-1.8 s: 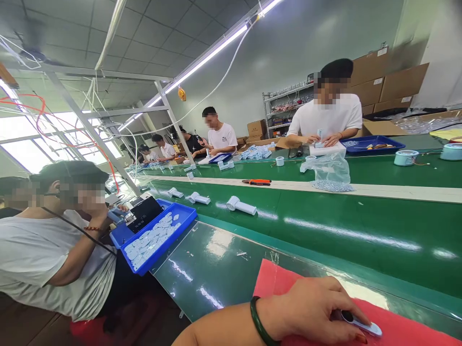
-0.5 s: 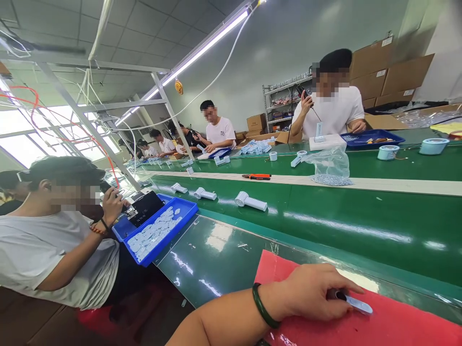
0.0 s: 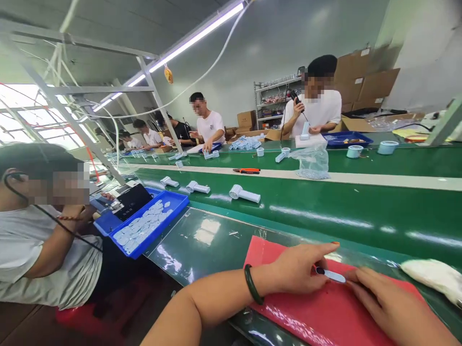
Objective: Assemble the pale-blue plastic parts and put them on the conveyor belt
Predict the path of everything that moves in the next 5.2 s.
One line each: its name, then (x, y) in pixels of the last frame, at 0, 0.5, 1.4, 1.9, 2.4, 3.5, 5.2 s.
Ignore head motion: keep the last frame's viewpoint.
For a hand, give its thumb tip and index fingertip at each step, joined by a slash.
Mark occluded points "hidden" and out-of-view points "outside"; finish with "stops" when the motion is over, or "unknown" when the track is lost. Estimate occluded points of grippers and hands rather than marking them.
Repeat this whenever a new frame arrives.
pale-blue cover plate with black dot: (331, 275) (326, 281) (348, 270) (311, 267) (315, 286) (311, 281) hidden
pale-blue handheld fan body: (245, 194) (245, 194) (323, 266) (325, 265) (331, 286) (325, 286) (329, 199)
left hand: (327, 281)/(338, 245) (284, 206)/(288, 205) (292, 264)/(292, 253) (305, 267)/(308, 267) (309, 292)/(314, 286) (304, 284)/(312, 283) unknown
right hand: (345, 281)/(338, 283) (338, 284)/(327, 286) (357, 276)/(345, 269) (318, 270)/(318, 274) (315, 296)/(301, 276) (315, 291)/(300, 274) outside

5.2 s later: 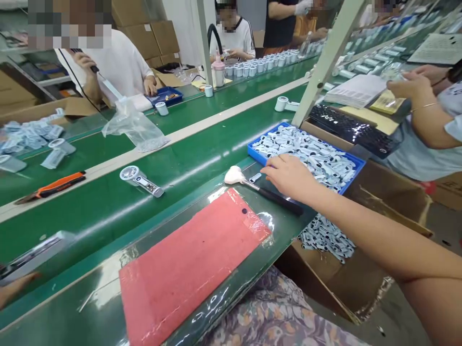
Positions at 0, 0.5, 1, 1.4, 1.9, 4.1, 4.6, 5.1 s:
pale-blue handheld fan body: hidden (194, 257) (174, 273) (183, 267) (198, 282) (110, 204) stops
pale-blue handheld fan body: hidden hidden hidden hidden hidden outside (186, 272) (162, 290)
pale-blue cover plate with black dot: hidden (227, 211) (192, 250) (195, 249) (206, 262) hidden hidden hidden
pale-blue cover plate with black dot: hidden hidden hidden hidden hidden (222, 235) (219, 221) (186, 263)
right hand: (266, 176)/(262, 176) (235, 204)/(221, 207) (204, 240)/(201, 247) (200, 243)/(197, 251) (212, 269)/(194, 257) (225, 233)/(220, 237) (224, 223)/(218, 223) (193, 261)/(194, 264)

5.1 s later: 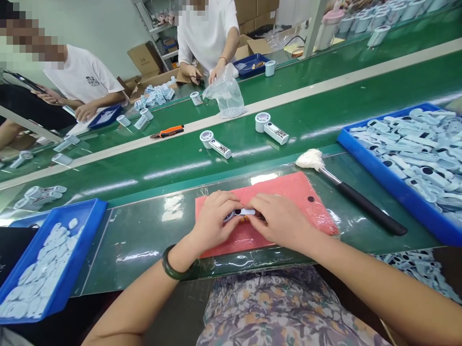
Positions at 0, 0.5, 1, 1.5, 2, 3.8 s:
pale-blue handheld fan body: (235, 216) (236, 215) (240, 216) (248, 236) (245, 233) (200, 145)
pale-blue cover plate with black dot: (245, 211) (243, 213) (244, 213) (250, 229) (246, 227) hidden
left hand: (243, 217)/(245, 209) (240, 216)/(245, 211) (240, 214)/(245, 213) (243, 236)/(247, 226) (240, 234)/(247, 226) (229, 212)/(247, 207)
right hand: (250, 213)/(250, 216) (250, 213)/(249, 215) (249, 214)/(248, 216) (253, 235)/(240, 221) (250, 233)/(241, 220) (363, 130)/(353, 132)

